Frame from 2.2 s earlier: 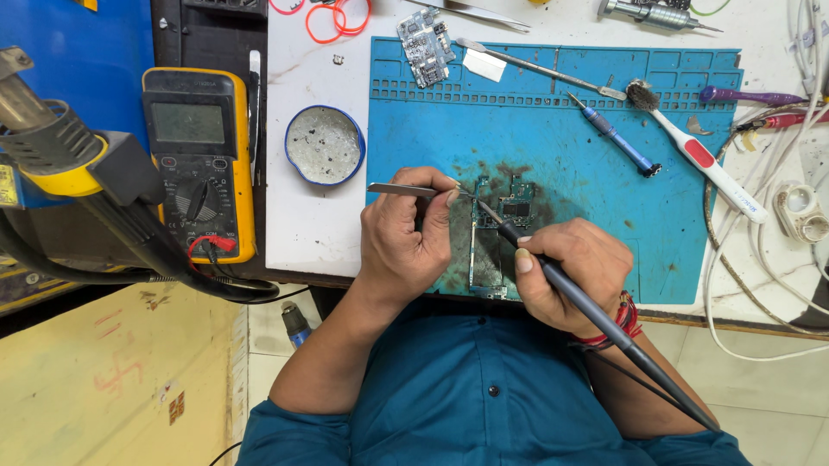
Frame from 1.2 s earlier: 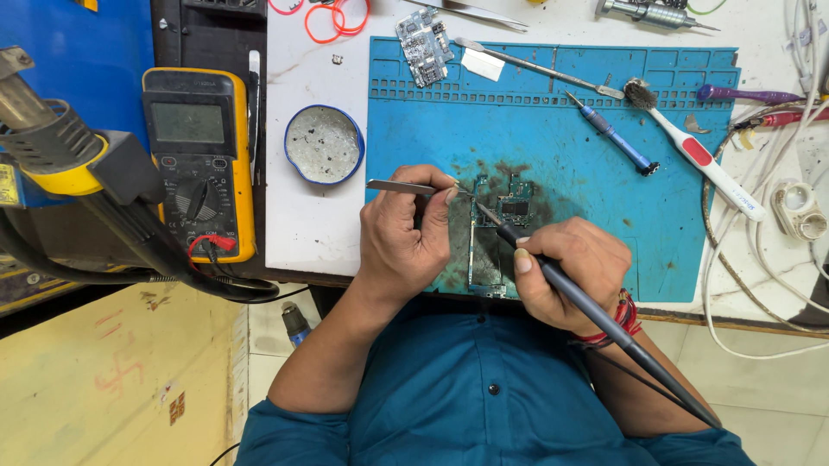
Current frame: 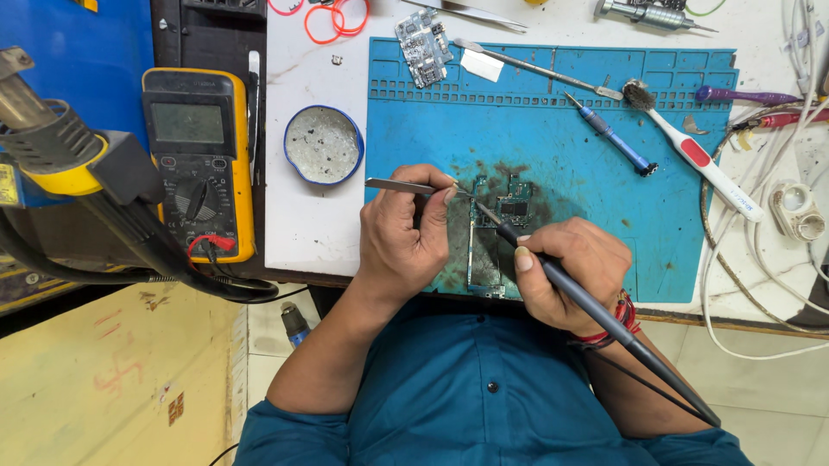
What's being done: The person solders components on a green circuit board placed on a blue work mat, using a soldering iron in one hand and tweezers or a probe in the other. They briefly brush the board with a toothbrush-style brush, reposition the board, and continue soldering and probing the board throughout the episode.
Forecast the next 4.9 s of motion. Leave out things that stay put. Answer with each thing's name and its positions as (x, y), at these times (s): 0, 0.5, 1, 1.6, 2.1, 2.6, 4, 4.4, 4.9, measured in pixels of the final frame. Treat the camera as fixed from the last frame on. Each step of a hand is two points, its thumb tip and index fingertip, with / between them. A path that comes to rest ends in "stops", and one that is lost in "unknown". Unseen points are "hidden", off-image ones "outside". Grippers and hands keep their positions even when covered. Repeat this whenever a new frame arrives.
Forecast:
dark gray soldering iron: (567, 285) (567, 285) (587, 295) (406, 228) (260, 51) outside hidden outside outside
long metal tweezers: (414, 188) (414, 187) (411, 185) (275, 284) (329, 332) (380, 287) (401, 56) stops
white and red toothbrush: (696, 153) (696, 153) (696, 153) (696, 153) (696, 153) (696, 153) (698, 155) (689, 149) (668, 201)
left hand: (449, 185)/(443, 179) (448, 186)/(443, 181) (444, 185)/(438, 180) (289, 296)/(287, 281) (340, 339)/(338, 326) (401, 295)/(399, 282) outside outside (603, 8)/outside
right hand: (522, 243)/(532, 240) (521, 244)/(531, 242) (549, 247)/(560, 238) (369, 160)/(366, 131) unknown

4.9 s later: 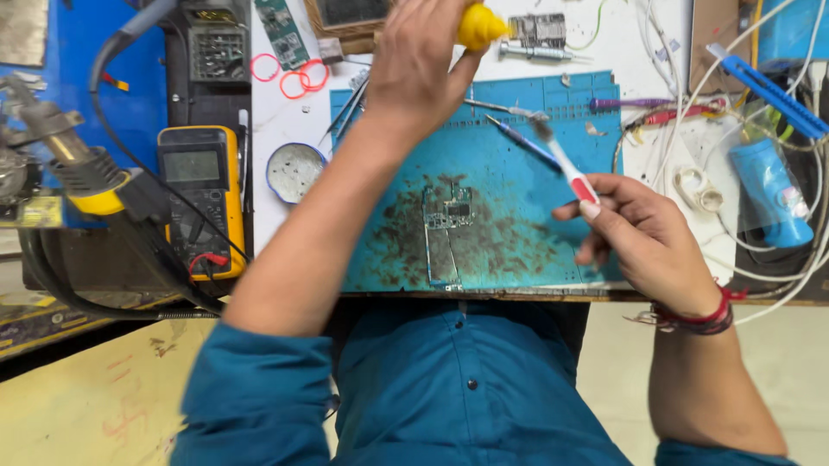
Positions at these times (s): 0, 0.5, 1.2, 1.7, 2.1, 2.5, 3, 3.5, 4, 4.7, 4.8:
white and red toothbrush: (583, 189) (557, 212) (582, 196) (542, 225) (485, 238) (486, 231) (487, 213) (533, 197) (559, 205) (517, 200) (512, 202)
yellow squeeze bottle: (477, 27) (452, 92) (459, 37) (457, 46) stops
green circuit board: (447, 225) (447, 225) (447, 225) (447, 225) (447, 225) (444, 230) (445, 227) (468, 160) (461, 204) (440, 214) (438, 213)
left hand: (482, 48)/(473, 2) (437, 102)/(449, 66) (469, 47)/(452, 15) unknown
right hand: (590, 204)/(569, 187) (564, 220)/(543, 209) (591, 210)/(567, 190) (538, 243)/(533, 212) (484, 256)/(461, 228) (489, 244)/(459, 216) (486, 239)/(457, 217) (528, 205)/(528, 184) (542, 208)/(547, 192) (501, 217)/(484, 199) (506, 217)/(483, 197)

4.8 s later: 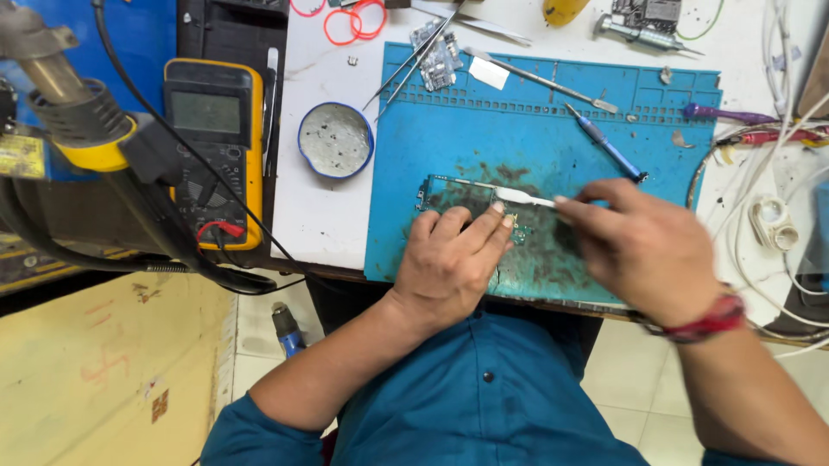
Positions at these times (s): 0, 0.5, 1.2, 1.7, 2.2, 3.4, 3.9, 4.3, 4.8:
white and red toothbrush: (575, 210) (576, 205) (577, 218) (640, 237) (558, 236) (600, 228) (631, 213) (627, 219) (630, 223)
left hand: (505, 248)/(506, 218) (504, 246)/(508, 216) (496, 249)/(507, 216) (507, 251)/(511, 207) (508, 252)/(489, 162) (507, 257)/(482, 164) stops
right hand: (576, 231)/(554, 205) (570, 233)/(548, 201) (571, 245)/(542, 208) (635, 250)/(629, 233) (547, 240)/(525, 217) (576, 234)/(550, 221) (606, 223)/(590, 208) (598, 238)/(575, 207) (612, 244)/(592, 216)

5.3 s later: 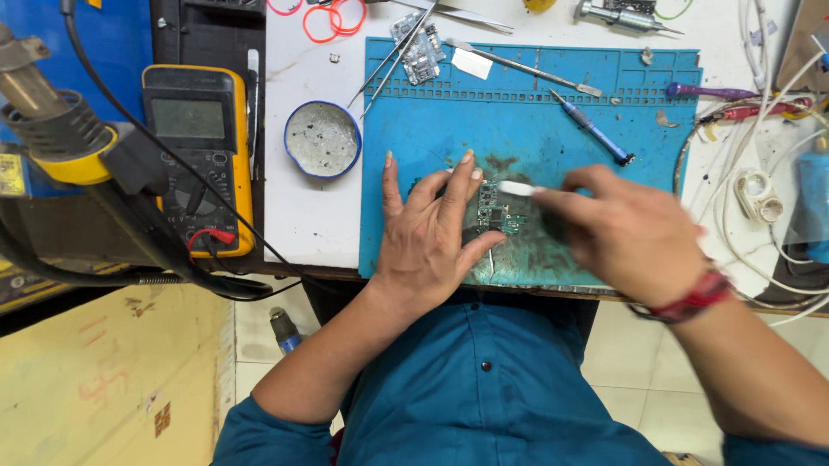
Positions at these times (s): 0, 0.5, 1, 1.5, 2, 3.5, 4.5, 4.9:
white and red toothbrush: (578, 202) (555, 202) (575, 206) (551, 218) (585, 215) (571, 248) (569, 211) (571, 208)
green circuit board: (479, 205) (476, 208) (474, 218) (477, 213) (476, 222) (493, 224) (493, 206) (493, 205)
left hand: (500, 242)/(465, 153) (500, 241)/(463, 157) (495, 242)/(473, 194) (489, 244)/(475, 199) (479, 254)/(466, 212) (506, 258)/(485, 212) (516, 239)/(498, 144) (516, 238)/(496, 145)
right hand: (567, 223)/(535, 192) (542, 218)/(521, 192) (557, 213)/(541, 189) (519, 227)/(500, 198) (561, 206)/(557, 188) (541, 238)/(531, 226) (548, 213)/(527, 202) (554, 218)/(530, 203)

